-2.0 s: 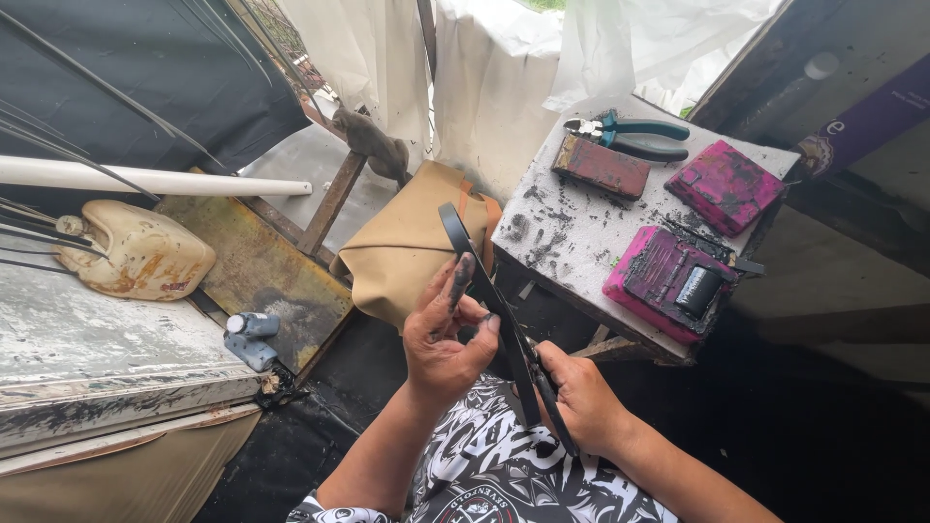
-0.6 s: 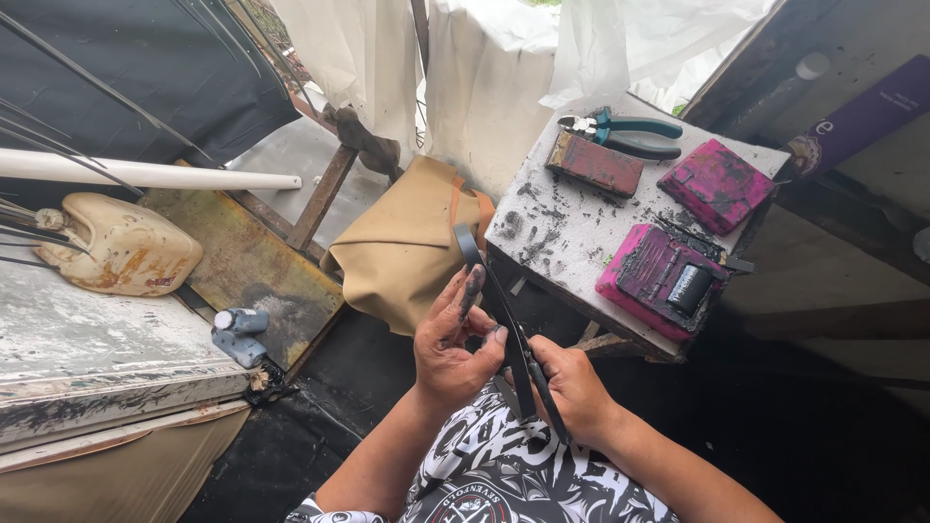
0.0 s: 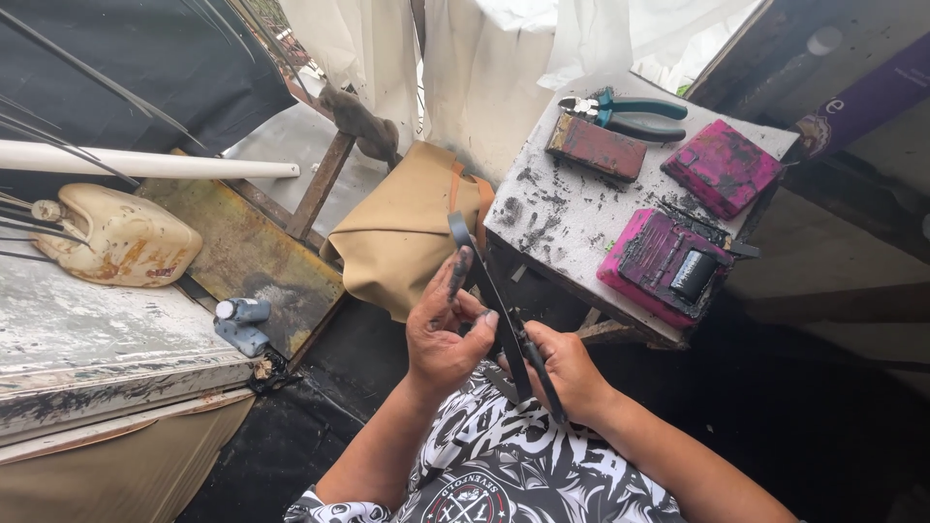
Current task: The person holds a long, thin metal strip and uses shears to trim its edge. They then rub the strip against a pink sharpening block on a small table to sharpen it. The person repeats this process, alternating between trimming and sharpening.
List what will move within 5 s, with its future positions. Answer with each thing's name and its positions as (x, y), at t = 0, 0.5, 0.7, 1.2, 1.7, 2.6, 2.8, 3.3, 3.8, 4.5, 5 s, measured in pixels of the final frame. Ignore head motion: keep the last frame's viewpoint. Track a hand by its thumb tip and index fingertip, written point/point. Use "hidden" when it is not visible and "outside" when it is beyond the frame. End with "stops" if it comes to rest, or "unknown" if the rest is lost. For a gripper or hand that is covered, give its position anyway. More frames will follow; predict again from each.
long thin black strip: (484, 282) (439, 257) (438, 261) (475, 264) (486, 273) (487, 280) (485, 285) (454, 264) (465, 263) (490, 254) (490, 253)
black metal shears: (525, 340) (540, 324) (554, 345) (527, 348) (534, 353) (548, 324) (545, 324) (516, 324) (520, 317) (549, 357) (550, 353)
left hand: (490, 317)/(461, 256) (429, 261)/(400, 214) (431, 262)/(396, 215) (481, 320)/(448, 248) (496, 319)/(469, 258) (484, 295)/(462, 252) (493, 316)/(472, 262) (457, 290)/(417, 224) (446, 323)/(435, 223) (497, 294)/(458, 220) (501, 289)/(459, 215)
right hand: (498, 347)/(507, 356) (518, 370)/(520, 363) (534, 390)/(539, 382) (502, 369)/(497, 334) (510, 367)/(515, 357) (524, 348)/(527, 340) (520, 353)/(523, 345) (507, 356)/(511, 348) (495, 338)/(499, 313) (521, 370)/(521, 350) (525, 360)/(529, 356)

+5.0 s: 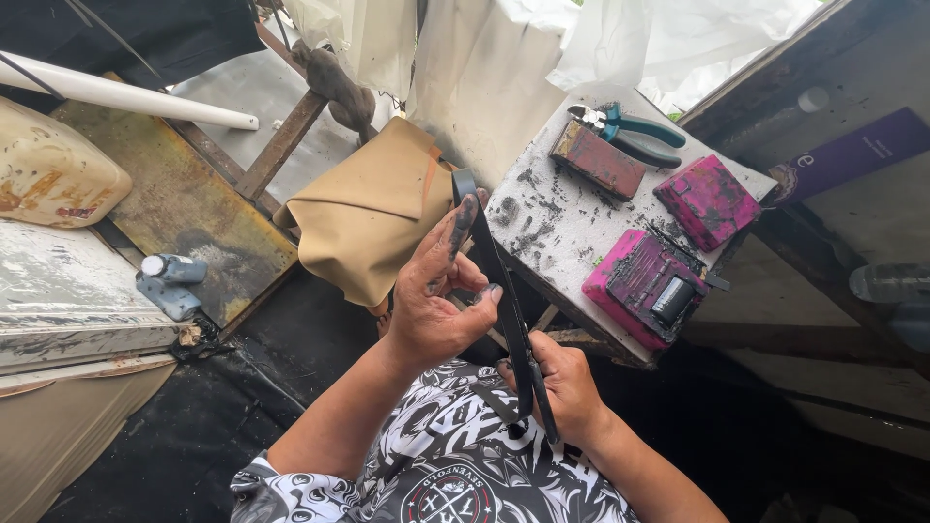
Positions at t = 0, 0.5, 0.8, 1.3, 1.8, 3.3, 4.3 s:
long thin black strip: (487, 251) (491, 258) (486, 256) (494, 266) (485, 265) (487, 276) (473, 258)
black metal shears: (530, 360) (528, 355) (522, 349) (530, 360) (521, 356) (541, 317) (520, 356)
left hand: (496, 292)/(467, 208) (502, 303)/(479, 219) (500, 305)/(473, 224) (503, 311)/(484, 241) (495, 310)/(474, 240) (495, 309)/(476, 247) (481, 288)/(459, 217)
right hand: (504, 364)/(508, 361) (503, 365)/(499, 338) (500, 366)/(507, 360) (503, 369)/(498, 359) (498, 373)/(495, 352) (509, 353)/(515, 346) (491, 371)/(496, 352)

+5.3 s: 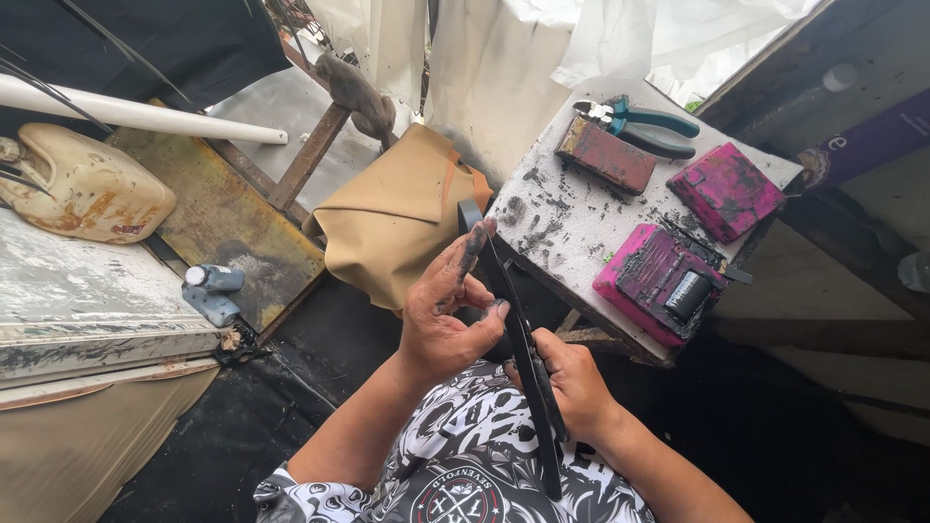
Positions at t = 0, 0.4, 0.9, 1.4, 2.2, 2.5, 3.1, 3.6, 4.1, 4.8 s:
long thin black strip: (493, 270) (491, 279) (479, 259) (486, 263) (478, 262) (483, 265) (439, 239) (497, 279) (492, 284) (476, 253)
black metal shears: (536, 359) (532, 355) (524, 347) (524, 340) (523, 348) (524, 342) (556, 319) (561, 311) (556, 319) (528, 358)
left hand: (503, 307)/(478, 231) (479, 277)/(478, 239) (484, 291)/(457, 220) (492, 302)/(465, 233) (481, 287)/(457, 220) (490, 298)/(465, 229) (432, 235)/(389, 171) (502, 303)/(485, 250) (497, 307)/(476, 247) (482, 291)/(459, 222)
right hand: (511, 366)/(521, 366) (508, 370)/(514, 365) (499, 360)/(507, 350) (501, 356)/(503, 347) (506, 357)/(507, 356) (509, 354)/(508, 351) (527, 363)/(515, 357) (522, 349)/(523, 337) (521, 358)/(521, 346) (506, 380)/(509, 362)

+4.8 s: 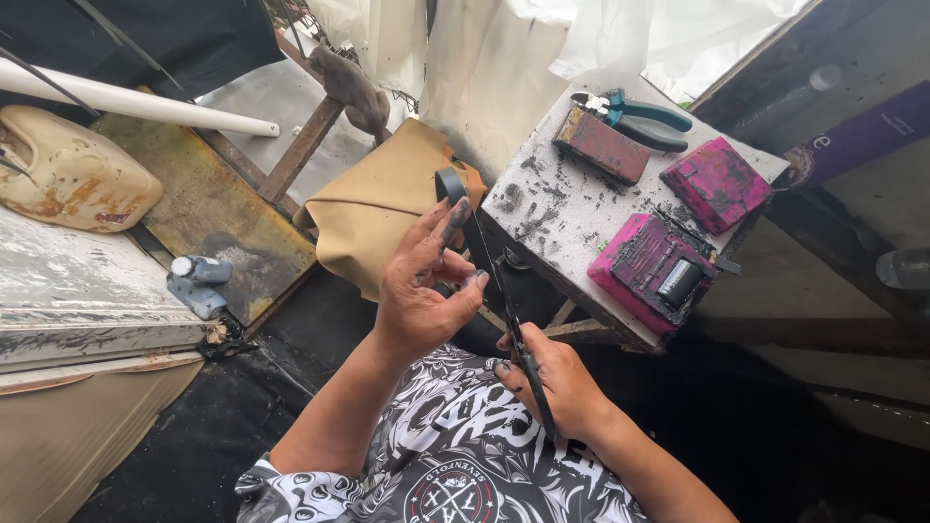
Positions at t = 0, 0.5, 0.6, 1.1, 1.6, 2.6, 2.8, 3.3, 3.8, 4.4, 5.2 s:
long thin black strip: (474, 240) (471, 238) (472, 238) (480, 245) (480, 249) (491, 265) (490, 269) (491, 269) (486, 264) (394, 224) (562, 277)
black metal shears: (522, 346) (522, 342) (520, 339) (521, 342) (522, 351) (526, 347) (523, 345) (525, 354) (521, 352) (506, 208) (538, 177)
left hand: (479, 276)/(459, 207) (480, 273)/(458, 211) (480, 274)/(456, 208) (492, 289)/(470, 223) (491, 292)/(465, 220) (498, 303)/(478, 232) (481, 277)/(480, 238) (501, 309)/(483, 232) (497, 307)/(466, 223) (398, 254)/(362, 173) (520, 255)/(518, 233)
right hand: (500, 367)/(503, 351) (503, 362)/(514, 366) (503, 359)/(520, 370) (502, 355)/(514, 363) (499, 366)/(501, 349) (503, 354)/(515, 362) (503, 358)/(506, 357) (497, 362)/(497, 343) (495, 355)/(500, 348) (520, 244)/(543, 215) (630, 323)/(631, 310)

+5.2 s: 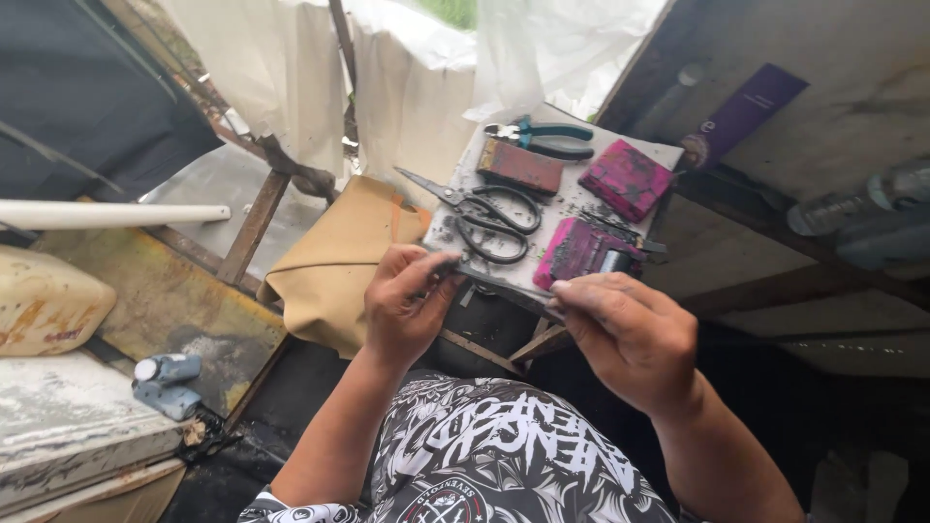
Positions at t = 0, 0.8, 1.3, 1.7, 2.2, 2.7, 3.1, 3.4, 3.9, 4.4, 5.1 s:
long thin black strip: (497, 282) (485, 376) (524, 283) (507, 228) (485, 202) (508, 220) (556, 243) (592, 262) (648, 295) (664, 302) (525, 209)
left hand: (461, 272)/(454, 253) (468, 204)/(452, 157) (474, 309)/(490, 264) (424, 216)/(427, 211) (396, 169)/(393, 163) (433, 189)/(433, 183) (485, 206)/(484, 204) (519, 222)/(520, 223) (592, 261)/(583, 259) (609, 260)/(612, 250) (445, 175)/(449, 161)
right hand: (557, 306)/(552, 294) (596, 396)/(589, 384) (716, 258)/(723, 252) (665, 266)/(663, 259) (617, 261)/(608, 259) (643, 278)/(635, 277) (696, 309)/(688, 307) (731, 332)/(725, 330) (795, 373)/(789, 370) (819, 393)/(807, 370) (676, 289)/(667, 279)

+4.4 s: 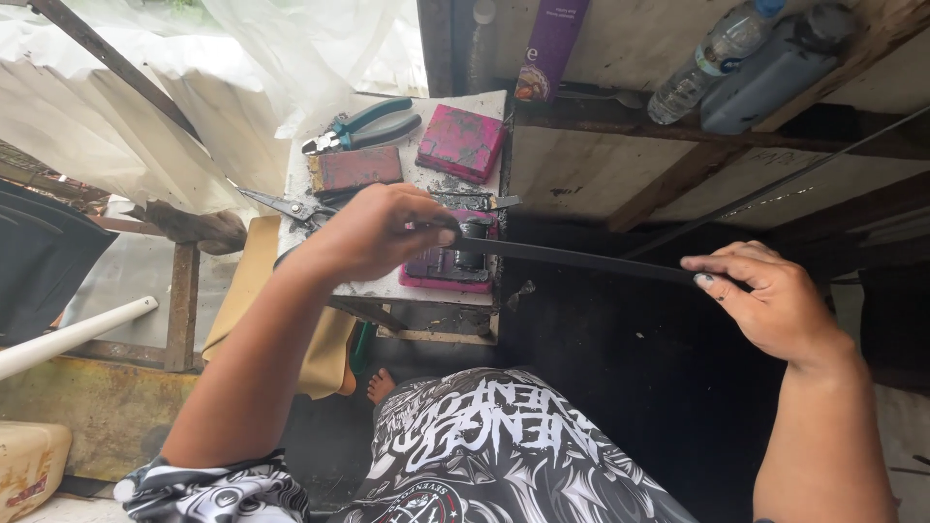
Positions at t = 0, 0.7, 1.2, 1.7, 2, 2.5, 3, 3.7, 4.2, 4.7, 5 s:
long thin black strip: (530, 253) (354, 218) (332, 222) (438, 233) (504, 239) (533, 242) (524, 269) (372, 239) (350, 236) (434, 239) (500, 245)
left hand: (452, 238)/(458, 224) (263, 213)/(260, 197) (256, 211)/(245, 210) (367, 215)/(361, 222) (433, 229)/(432, 225) (481, 232)/(472, 225) (507, 251)/(505, 254) (284, 242)/(287, 220) (273, 231)/(271, 223) (368, 227)/(360, 232) (427, 238)/(421, 235)
right hand: (702, 281)/(686, 263) (530, 238)/(516, 233) (492, 234)/(476, 232) (608, 251)/(598, 249) (673, 261)/(661, 260) (700, 269)/(689, 252) (618, 271)/(591, 271) (525, 242)/(508, 238) (497, 243)/(476, 243) (591, 251)/(572, 253) (654, 263)/(630, 261)

